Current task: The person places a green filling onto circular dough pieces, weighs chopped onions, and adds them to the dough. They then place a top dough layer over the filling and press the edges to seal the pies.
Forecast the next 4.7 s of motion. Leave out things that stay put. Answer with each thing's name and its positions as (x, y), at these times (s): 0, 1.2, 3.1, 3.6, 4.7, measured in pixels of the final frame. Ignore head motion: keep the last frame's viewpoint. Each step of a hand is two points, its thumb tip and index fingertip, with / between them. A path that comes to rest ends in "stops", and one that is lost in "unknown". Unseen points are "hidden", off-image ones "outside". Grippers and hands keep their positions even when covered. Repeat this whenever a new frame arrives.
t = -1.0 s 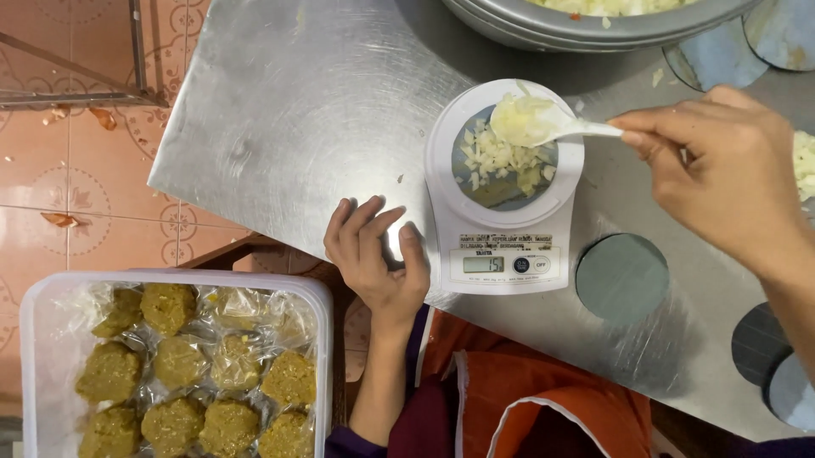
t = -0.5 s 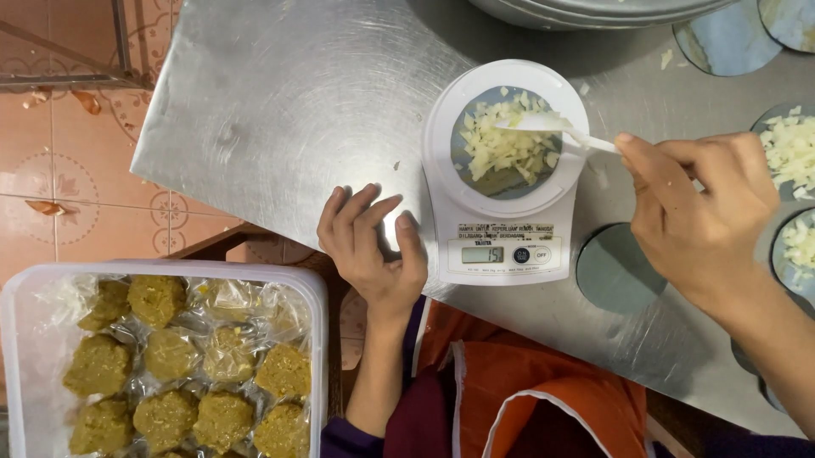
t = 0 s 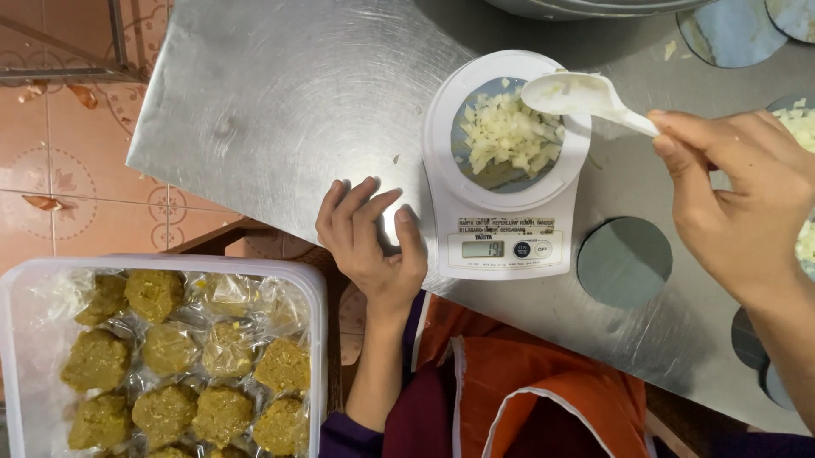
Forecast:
white plastic spoon: (588, 99) hidden hidden hidden outside
round blue-gray disc with chopped onions: (507, 135) (507, 135) (507, 135) (507, 135) (563, 152)
left hand: (400, 209)/(394, 194) (401, 207)/(400, 194) (407, 204)/(407, 192) (471, 168)/(444, 104) (536, 233)/(540, 143)
right hand: (661, 130)/(656, 118) (774, 23)/(786, 33) unknown

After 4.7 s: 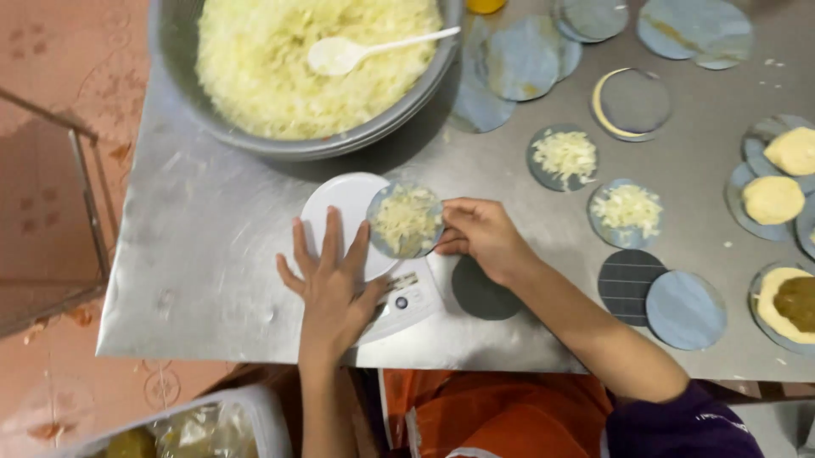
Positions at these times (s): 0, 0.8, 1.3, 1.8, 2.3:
round blue-gray disc with chopped onions: (406, 220) (680, 174) stops
left hand: (387, 284)/(367, 224) (329, 310)/(304, 289) (417, 255)/(397, 239) (652, 146)/(664, 71) (656, 145)/(654, 75)
right hand: (447, 213)/(437, 211) (721, 188)/(712, 183) (750, 193)/(731, 200) (751, 352)/(741, 330) (763, 351)/(747, 332)

